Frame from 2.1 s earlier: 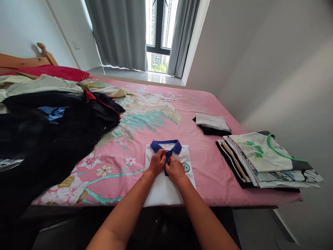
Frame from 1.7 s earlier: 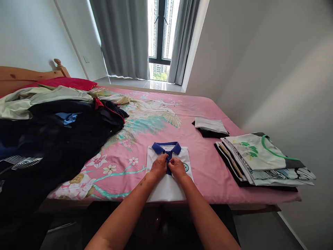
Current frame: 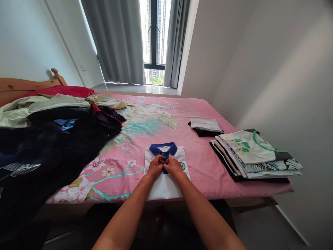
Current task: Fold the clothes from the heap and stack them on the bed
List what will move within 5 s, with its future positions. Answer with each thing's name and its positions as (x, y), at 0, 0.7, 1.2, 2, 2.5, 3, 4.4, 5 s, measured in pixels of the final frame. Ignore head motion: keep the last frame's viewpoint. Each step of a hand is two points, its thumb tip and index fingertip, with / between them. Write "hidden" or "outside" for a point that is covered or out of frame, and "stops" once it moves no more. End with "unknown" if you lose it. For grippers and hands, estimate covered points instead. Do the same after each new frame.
white polo shirt with blue collar: (165, 172) (166, 173) (166, 173) (166, 173) (166, 173) (167, 173) (172, 176) (167, 172)
left hand: (162, 164)/(164, 158) (163, 164)/(164, 161) (163, 164)/(163, 161) (160, 163)/(164, 159) (162, 165)/(165, 158) (162, 165)/(164, 160) (166, 170)/(165, 169) (162, 166)/(164, 165)
right hand: (165, 164)/(166, 164) (167, 163)/(166, 164) (167, 165)/(167, 166) (163, 165)/(167, 161) (167, 165)/(167, 164) (168, 164)/(167, 164) (168, 170)/(170, 168) (168, 166)/(167, 165)

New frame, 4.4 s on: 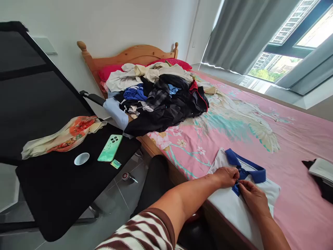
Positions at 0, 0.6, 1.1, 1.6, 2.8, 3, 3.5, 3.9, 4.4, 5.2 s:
white polo shirt with blue collar: (240, 193) (237, 184) stops
left hand: (236, 180)/(237, 179) (235, 174)/(240, 175) (235, 170)/(240, 172) (235, 173)/(241, 173) stops
right hand: (239, 183)/(239, 182) (243, 180)/(240, 177) (233, 174)/(242, 175) (243, 179)/(241, 179) (246, 180)/(240, 178) (245, 181)/(240, 177) (240, 179)/(240, 178) (243, 179)/(239, 178) (238, 177)/(239, 177) (244, 179)/(242, 177)

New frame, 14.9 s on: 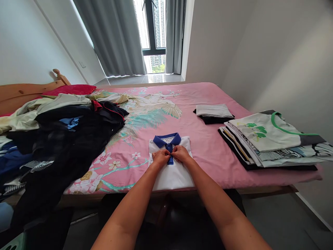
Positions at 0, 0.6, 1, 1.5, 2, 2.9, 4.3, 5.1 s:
left hand: (170, 156)/(170, 156) (169, 155)/(170, 154) (169, 155)/(171, 158) (171, 155)/(170, 154) (164, 147)/(165, 146) stops
right hand: (171, 154)/(173, 153) (172, 154)/(173, 153) (172, 154)/(173, 153) (174, 152)/(173, 152) (171, 151)/(170, 148) (170, 145)/(171, 146) stops

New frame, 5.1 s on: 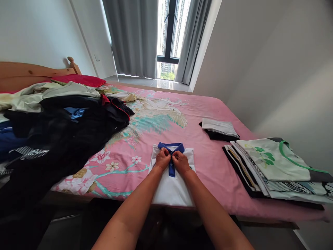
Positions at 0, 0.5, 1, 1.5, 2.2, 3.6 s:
left hand: (169, 155)/(168, 154) (169, 156)/(168, 154) (169, 157)/(170, 155) (170, 154)/(169, 156) (163, 166)/(161, 156) (150, 198)/(148, 195)
right hand: (173, 156)/(173, 156) (173, 157)/(173, 157) (172, 155)/(174, 156) (173, 152)/(173, 155) (183, 162)/(187, 155) (198, 203)/(196, 200)

